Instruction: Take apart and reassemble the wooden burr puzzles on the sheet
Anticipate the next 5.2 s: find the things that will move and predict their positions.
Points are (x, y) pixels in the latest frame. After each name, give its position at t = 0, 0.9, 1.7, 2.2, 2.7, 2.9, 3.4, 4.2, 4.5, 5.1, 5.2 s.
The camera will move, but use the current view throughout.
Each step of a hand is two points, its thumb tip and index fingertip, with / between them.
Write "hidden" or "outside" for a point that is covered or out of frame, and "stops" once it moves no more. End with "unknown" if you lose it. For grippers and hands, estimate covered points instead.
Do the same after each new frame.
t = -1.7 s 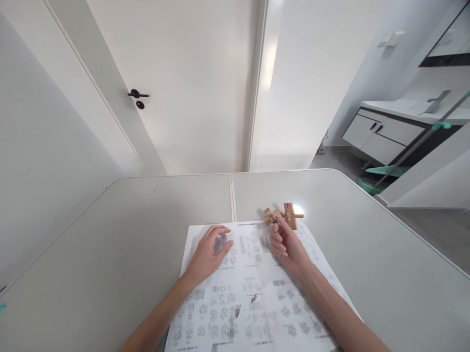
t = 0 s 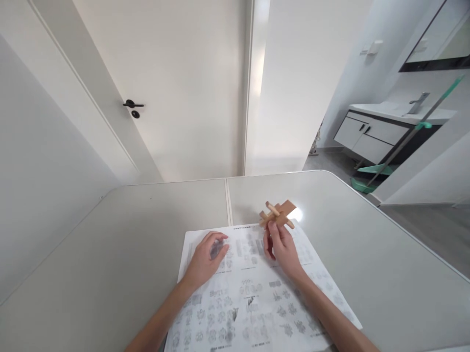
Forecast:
flat brown notched puzzle piece: (285, 211) (232, 245) (231, 246) (232, 246) (227, 239) (232, 245) (237, 252) (236, 246) (221, 241) (206, 236) (205, 235)
flat brown notched puzzle piece: (279, 216) (234, 254) (233, 254) (234, 253) (227, 245) (230, 251) (229, 255) (230, 236) (240, 232) (237, 236) (236, 236)
flat brown slotted puzzle piece: (273, 216) (232, 261) (234, 261) (235, 260) (230, 253) (234, 257) (237, 258) (241, 237) (245, 236) (242, 239) (241, 241)
left hand: (227, 245)/(228, 242) (240, 278)/(239, 237) (242, 276)/(237, 239) (243, 277)/(237, 239) (238, 265)/(228, 232) (242, 272)/(233, 235) (246, 283)/(238, 235) (237, 253)/(230, 254) (222, 242)/(219, 247) (204, 236)/(202, 237) (203, 236)/(201, 236)
right hand: (270, 224)/(267, 238) (238, 265)/(250, 278) (239, 263)/(248, 276) (240, 262)/(247, 277) (245, 244)/(240, 248) (246, 241)/(241, 245) (244, 247)/(245, 254) (248, 243)/(249, 251) (252, 238)/(252, 245) (250, 241)/(250, 246) (249, 242)/(250, 247)

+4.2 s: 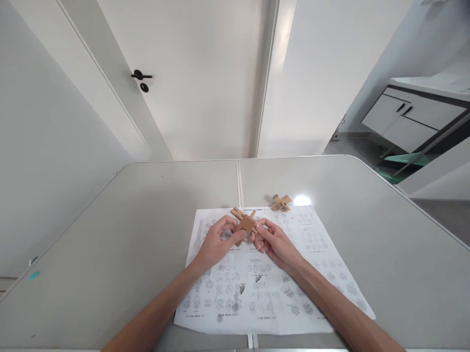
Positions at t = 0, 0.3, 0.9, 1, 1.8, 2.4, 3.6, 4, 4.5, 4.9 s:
flat brown notched puzzle piece: (246, 225) (231, 219) (215, 214) (213, 212) (205, 214) stops
flat brown notched puzzle piece: (239, 215) (250, 212) (247, 215) (246, 216) (242, 221) (244, 229) (244, 222) (248, 225) (246, 224) (244, 220)
flat brown slotted puzzle piece: (251, 217) (255, 216) (252, 219) (251, 220) (247, 226) (246, 231) (259, 225) (265, 226) (264, 226) (274, 219)
left hand: (246, 232)/(238, 233) (231, 220)/(228, 225) (212, 214)/(210, 215) (211, 213)/(209, 213) (222, 212)/(228, 235) (233, 218)/(234, 241) (232, 217)/(235, 239) (236, 220)/(237, 243) (233, 220)/(234, 241) (230, 218)/(230, 241)
right hand: (258, 224)/(258, 232) (263, 219)/(262, 226) (260, 222)/(259, 227) (260, 222)/(259, 227) (255, 228)/(254, 231) (257, 231)/(246, 226) (262, 224)/(257, 221) (266, 221)/(260, 223) (264, 221)/(261, 225) (271, 218)/(272, 220)

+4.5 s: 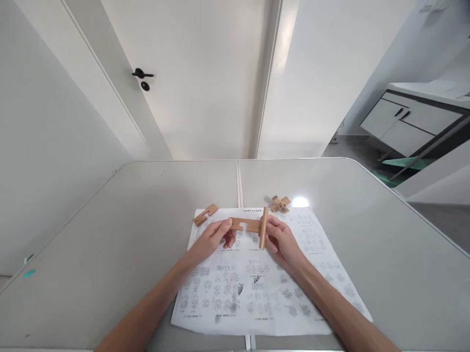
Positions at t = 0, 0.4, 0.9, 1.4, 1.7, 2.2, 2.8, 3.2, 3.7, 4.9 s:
flat brown notched puzzle piece: (245, 225) (243, 221) (238, 222) (238, 225) (237, 225) (236, 225) (219, 220) (210, 214) stops
flat brown slotted puzzle piece: (264, 227) (275, 220) (252, 234) (252, 237) (254, 235) (245, 232) (227, 230) (219, 219) stops
left hand: (233, 220)/(233, 241) (230, 218)/(229, 241) (229, 224)/(222, 240) (233, 234)/(223, 244) (233, 234)/(223, 244) (234, 233)/(226, 231) (229, 230)/(239, 220) (223, 226)/(237, 220) (239, 242)/(248, 239) (239, 241)/(247, 240)
right hand: (263, 222)/(260, 226) (271, 219)/(272, 221) (253, 235)/(253, 219) (257, 236)/(251, 221) (257, 230)/(254, 220) (252, 233)/(248, 224) (249, 240)/(241, 227) (251, 237)/(244, 232) (259, 228)/(255, 225) (269, 223)/(273, 207)

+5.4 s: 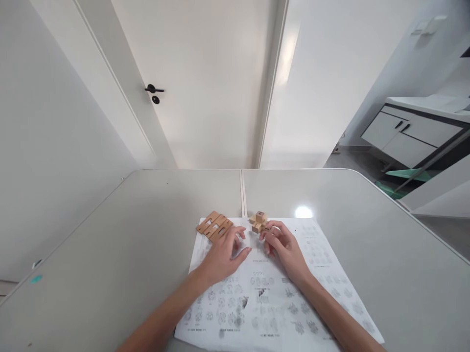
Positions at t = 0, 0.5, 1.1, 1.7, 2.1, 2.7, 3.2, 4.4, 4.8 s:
pale notched wooden block: (259, 223) (249, 243) (248, 246) (247, 244) (245, 240) (254, 249) (250, 248) (245, 246) (245, 246)
pale notched wooden block: hidden (240, 240) (241, 244) (239, 237) (238, 236) (242, 238) (236, 226) (233, 243) (237, 248)
pale notched wooden block: hidden (250, 238) (254, 242) (254, 241) (252, 240) (243, 246) (235, 233) (258, 244) (255, 251)
left hand: (248, 249)/(247, 233) (254, 256)/(249, 231) (254, 264)/(249, 234) (254, 256)/(247, 237) (245, 240)/(248, 241) (239, 233)/(250, 243) (235, 233)/(240, 227) (237, 259)/(239, 235) (240, 262)/(246, 237)
right hand: (267, 234)/(267, 230) (259, 239)/(253, 238) (256, 248)/(253, 248) (254, 245)/(254, 241) (251, 252)/(255, 230) (254, 259)/(253, 234) (246, 261)/(248, 235) (267, 231)/(266, 243) (258, 238)/(256, 243)

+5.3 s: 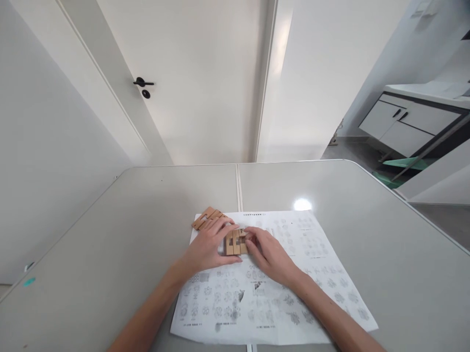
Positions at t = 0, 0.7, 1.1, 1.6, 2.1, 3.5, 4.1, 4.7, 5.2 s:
pale notched wooden block: (236, 242) (218, 238) stops
pale notched wooden block: (229, 243) (207, 240) stops
pale notched wooden block: (243, 242) (225, 241) stops
left hand: (240, 261)/(242, 229) (204, 229)/(204, 208) (188, 214)/(187, 211) (188, 216)/(191, 215) (190, 215)/(191, 215) (191, 216)/(192, 217) (190, 215)/(192, 216) (206, 223)/(202, 215) (213, 224)/(200, 223)
right hand: (250, 242)/(243, 234) (250, 241)/(243, 238) (249, 242)/(243, 244) (247, 245)/(243, 251) stops

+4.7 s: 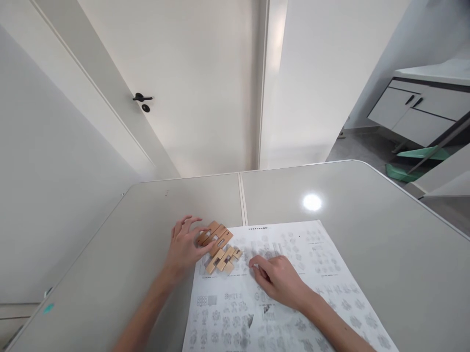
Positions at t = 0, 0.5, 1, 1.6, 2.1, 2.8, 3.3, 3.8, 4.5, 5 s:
flat brown notched puzzle piece: (209, 231) (212, 228) (214, 226) (211, 226) (223, 219) (270, 232) (275, 231) (274, 235) (264, 232) (260, 230)
flat brown notched puzzle piece: (217, 236) (218, 232) (219, 231) (217, 230) (230, 223) (279, 238) (283, 238) (284, 240) (284, 232) (287, 230)
flat brown slotted puzzle piece: (222, 242) (223, 240) (224, 238) (222, 237) (235, 231) (288, 249) (288, 253) (288, 255) (291, 249) (292, 246)
left hand: (212, 241)/(208, 233) (220, 241)/(207, 241) (222, 241)/(209, 240) (217, 241)/(206, 240) (229, 234)/(220, 232) (284, 242)/(280, 230) (268, 240)/(263, 229) (269, 245)/(261, 246) (257, 240)/(256, 236) (255, 239)/(260, 245)
right hand: (257, 268)/(251, 271) (258, 267)/(252, 270) (258, 267)/(252, 269) (258, 267)/(252, 269) (258, 257)/(252, 244) (288, 227)/(277, 219) (281, 228)/(270, 228) (280, 230)/(269, 232) (289, 222)/(278, 224) (292, 220)/(283, 222)

